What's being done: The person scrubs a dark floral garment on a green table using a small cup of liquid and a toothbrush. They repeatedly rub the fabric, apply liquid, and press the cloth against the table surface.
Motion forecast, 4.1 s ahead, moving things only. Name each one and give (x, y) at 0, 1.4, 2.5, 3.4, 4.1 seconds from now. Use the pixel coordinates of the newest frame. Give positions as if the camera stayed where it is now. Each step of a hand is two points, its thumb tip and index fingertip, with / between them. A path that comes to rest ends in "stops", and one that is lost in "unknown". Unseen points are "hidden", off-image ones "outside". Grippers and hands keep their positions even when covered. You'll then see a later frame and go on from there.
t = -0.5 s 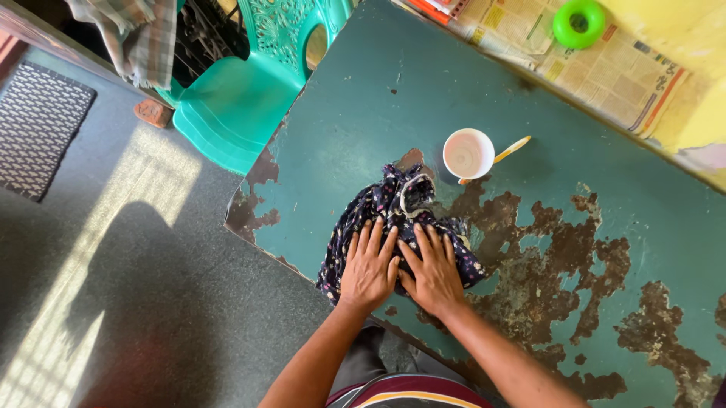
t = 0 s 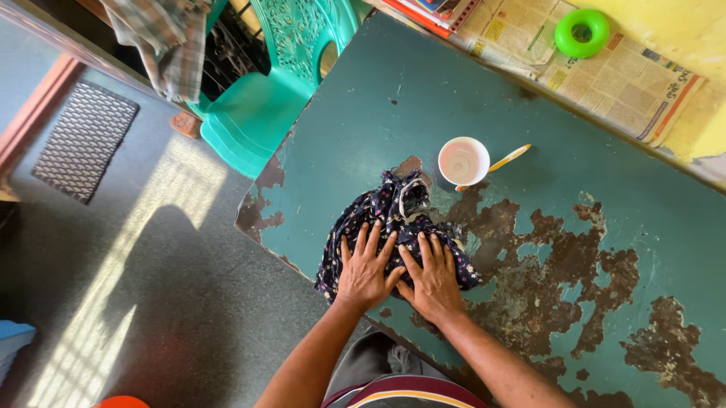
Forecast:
dark floral garment: (395, 236) (364, 146) (370, 56) (382, 37) (330, 93)
left hand: (404, 268)/(393, 231) (362, 155)/(359, 135) (367, 60)/(365, 45) (374, 30)/(367, 19) (320, 98)/(312, 85)
right hand: (396, 280)/(403, 245) (366, 172)/(365, 142) (372, 78)/(372, 52) (381, 49)/(382, 28) (330, 110)/(326, 85)

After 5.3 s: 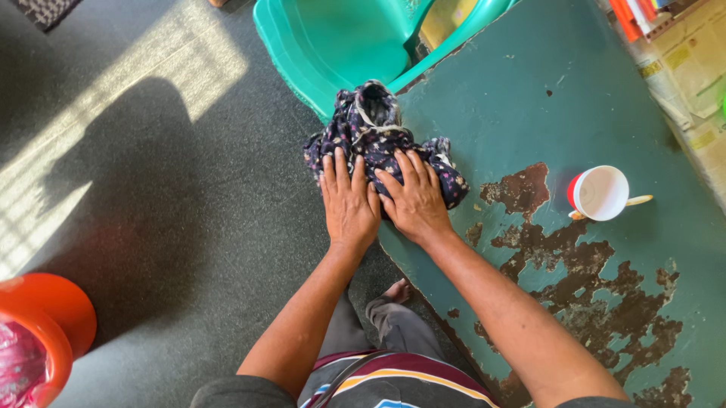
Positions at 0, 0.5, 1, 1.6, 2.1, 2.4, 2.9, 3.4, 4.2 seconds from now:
dark floral garment: (380, 150) (401, 205) (444, 225) (443, 199) (420, 191) (424, 199) (420, 213) (372, 223) (341, 159)
left hand: (371, 186)/(358, 158) (398, 245)/(392, 212) (443, 266)/(445, 231) (436, 232)/(441, 198) (454, 249)/(447, 200) (457, 262)/(451, 212) (443, 258)/(451, 221) (379, 268)/(380, 230) (345, 196)/(337, 162)
right hand: (383, 195)/(380, 168) (408, 252)/(408, 226) (445, 275)/(455, 250) (443, 245)/(453, 217) (440, 244)/(453, 208) (460, 263)/(465, 227) (439, 272)/(453, 236) (374, 282)/(390, 240) (339, 202)/(347, 170)

